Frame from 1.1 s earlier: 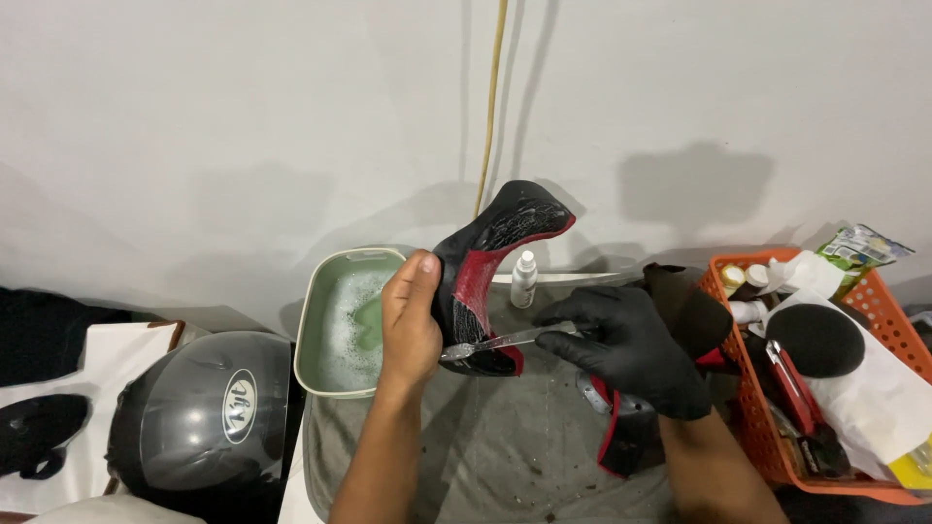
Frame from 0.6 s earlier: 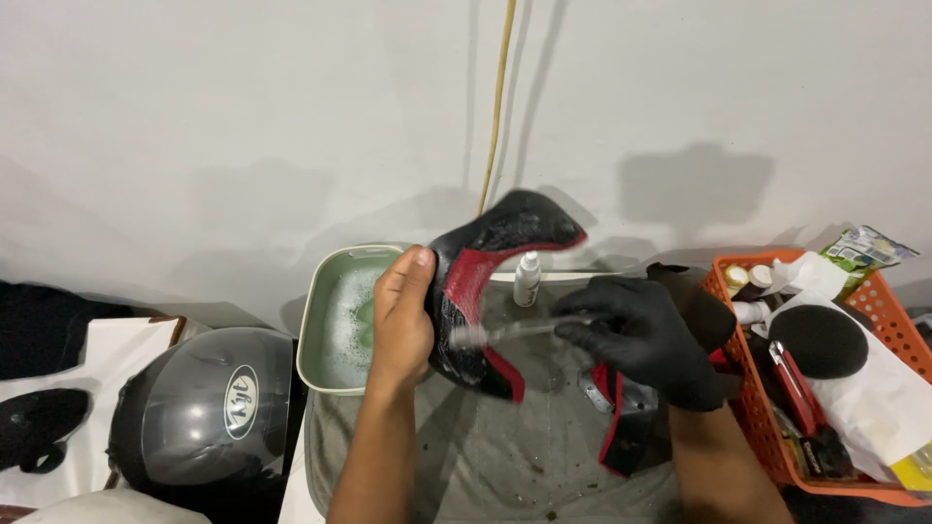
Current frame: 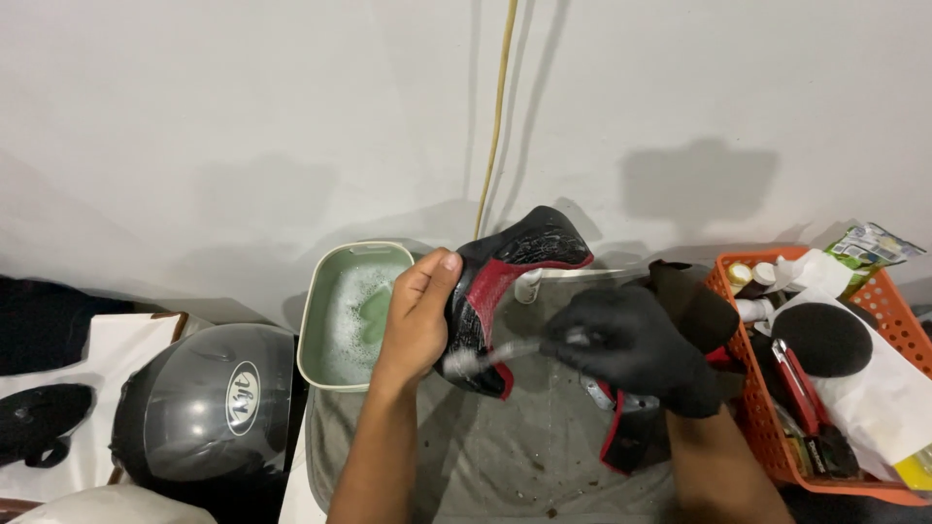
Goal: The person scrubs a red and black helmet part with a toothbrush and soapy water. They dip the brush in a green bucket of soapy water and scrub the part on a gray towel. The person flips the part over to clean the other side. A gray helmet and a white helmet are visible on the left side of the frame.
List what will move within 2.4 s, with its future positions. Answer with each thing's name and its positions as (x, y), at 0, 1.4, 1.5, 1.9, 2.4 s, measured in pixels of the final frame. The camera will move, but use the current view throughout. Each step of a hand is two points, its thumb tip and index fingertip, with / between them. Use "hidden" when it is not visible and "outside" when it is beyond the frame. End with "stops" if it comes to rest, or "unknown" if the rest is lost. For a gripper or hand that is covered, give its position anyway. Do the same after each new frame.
red and black helmet cheek pad: (491, 282) (475, 280) (472, 280) (472, 279) (491, 287)
clear toothbrush: (514, 349) (533, 377) (528, 347) (534, 363) (528, 371)
left hand: (452, 256)/(464, 290) (435, 256)/(452, 273) (430, 256)/(449, 268) (422, 262)/(439, 269) (446, 262)/(462, 273)
right hand: (543, 349)/(547, 339) (548, 360)/(564, 348) (555, 336)/(561, 329) (565, 351)/(567, 350) (560, 356)/(562, 348)

